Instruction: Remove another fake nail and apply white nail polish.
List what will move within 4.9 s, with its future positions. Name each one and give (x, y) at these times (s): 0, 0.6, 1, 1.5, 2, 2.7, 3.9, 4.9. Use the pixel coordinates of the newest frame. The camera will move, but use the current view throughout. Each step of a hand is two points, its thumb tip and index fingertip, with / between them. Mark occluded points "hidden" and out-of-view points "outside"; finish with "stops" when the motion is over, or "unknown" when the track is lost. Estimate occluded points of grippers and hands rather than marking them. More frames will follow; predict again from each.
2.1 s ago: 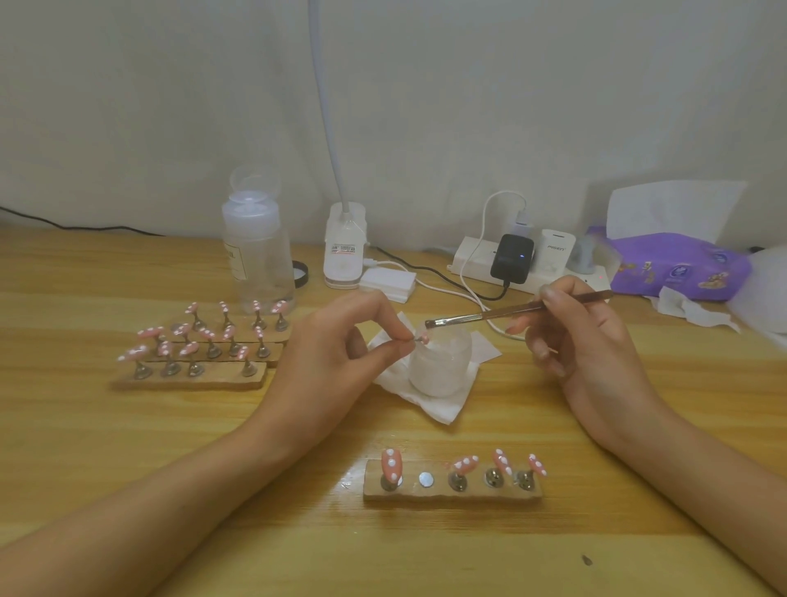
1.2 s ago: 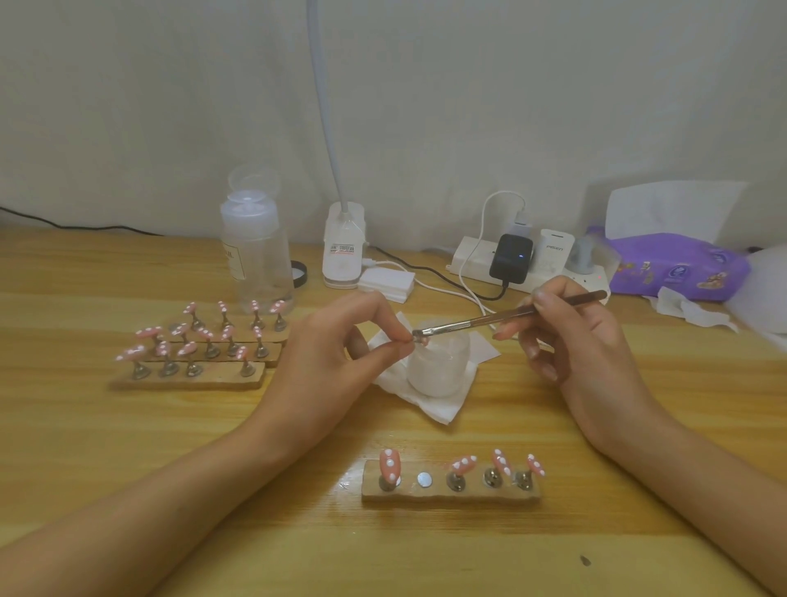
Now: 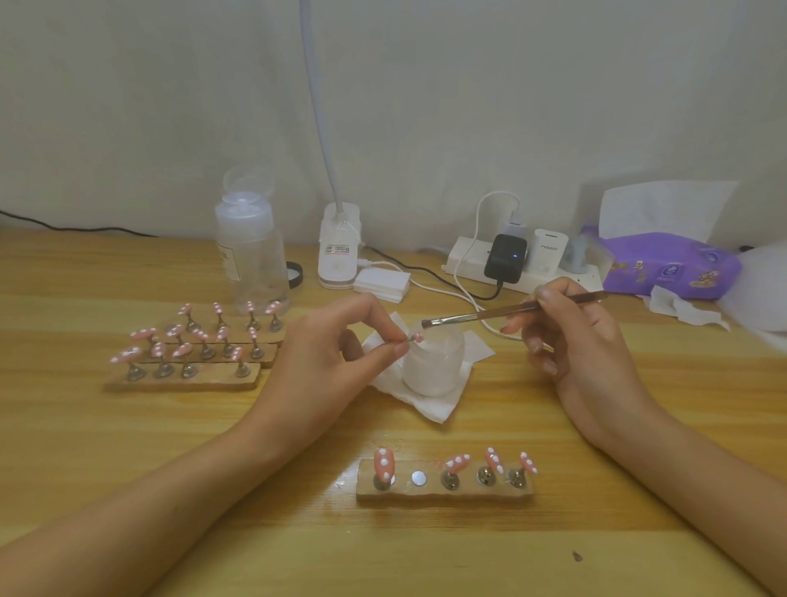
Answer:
thin brown nail brush: (514, 309) (509, 311) (511, 317) (510, 317) (568, 297) (539, 300) (511, 311) (510, 317)
right hand: (533, 287)/(538, 307) (533, 286)/(537, 307) (528, 291)/(530, 311) (530, 291)/(530, 312) (590, 269)/(590, 289) (576, 269)/(562, 295) (539, 278)/(543, 306) (537, 286)/(541, 311)

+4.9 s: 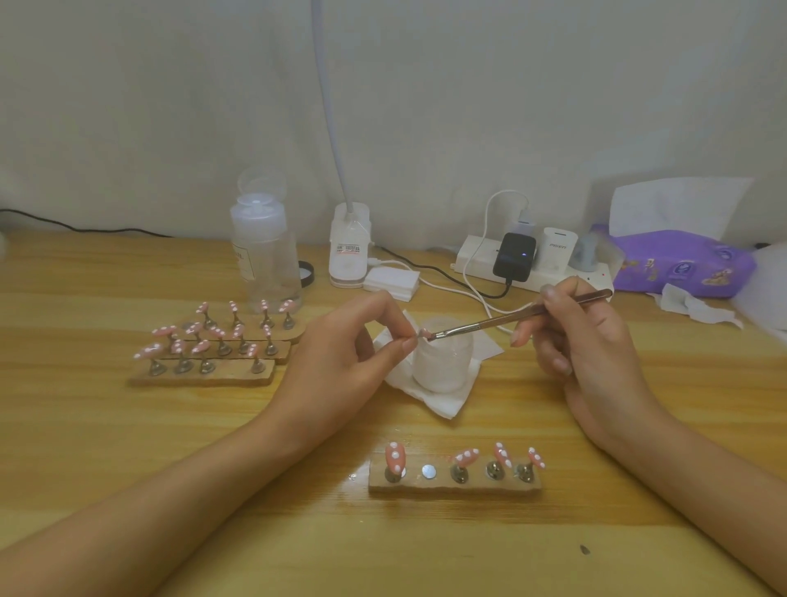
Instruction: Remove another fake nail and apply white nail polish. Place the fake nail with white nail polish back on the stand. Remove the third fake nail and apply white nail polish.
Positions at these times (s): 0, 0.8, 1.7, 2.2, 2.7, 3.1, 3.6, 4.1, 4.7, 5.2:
thin brown nail brush: (519, 315) (527, 314) (524, 313) (529, 316) (526, 315) (528, 314) (535, 276) (503, 300) (514, 298) (524, 297)
pink polka-dot fake nail on metal peg: (422, 335) (464, 528) (429, 461) (431, 462) (425, 469) stops
pink polka-dot fake nail on metal peg: (464, 463) (464, 463) (464, 463) (464, 463) (461, 472) (469, 492) (450, 341) (415, 328) stops
left hand: (410, 341)/(407, 345) (474, 523)/(471, 522) (479, 477)/(472, 462) (488, 471)/(474, 470) (488, 487)/(475, 470) (471, 489)/(465, 502) (475, 354)/(468, 340) (420, 333)/(413, 328) (422, 335)/(417, 328) (408, 333)/(405, 331)
right hand: (545, 284)/(550, 309) (551, 284)/(556, 307) (550, 285)/(551, 305) (552, 285)/(558, 309) (551, 290)/(554, 309) (555, 286)/(555, 307) (529, 243)/(535, 272) (498, 271)/(506, 296) (519, 261)/(522, 290) (550, 256)/(540, 287)

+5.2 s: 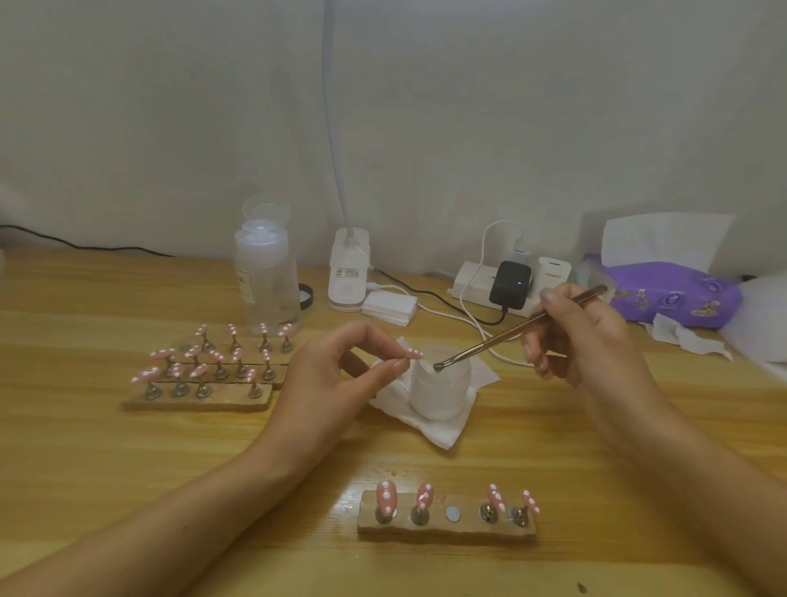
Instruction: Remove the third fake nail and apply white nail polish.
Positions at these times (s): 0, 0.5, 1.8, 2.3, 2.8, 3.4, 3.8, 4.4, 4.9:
thin brown nail brush: (520, 327) (526, 338) (507, 340) (506, 341) (511, 339) (507, 342) (515, 342) (514, 343) (507, 339)
left hand: (407, 360)/(404, 359) (412, 366)/(409, 363) (413, 367)/(408, 369) (413, 367)/(408, 369) (413, 368)/(409, 370) (416, 367)/(409, 372) (420, 372)/(411, 373) stops
right hand: (546, 288)/(536, 318) (553, 308)/(547, 329) (530, 319)/(534, 336) stops

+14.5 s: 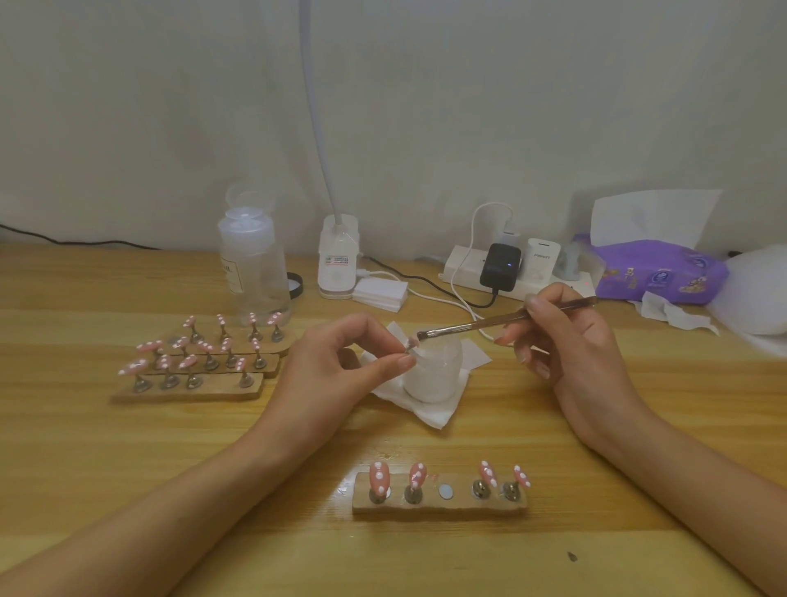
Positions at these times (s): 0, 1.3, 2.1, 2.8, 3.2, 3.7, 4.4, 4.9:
thin brown nail brush: (507, 318) (508, 317) (506, 315) (507, 319) (501, 320) (503, 321) (502, 319) (525, 316)
right hand: (531, 296)/(532, 315) (527, 292)/(535, 314) (528, 289)/(532, 312) (523, 293)/(528, 312) (526, 294)/(525, 314) (528, 293)/(526, 314) (528, 292)/(532, 314) (540, 289)/(553, 312)

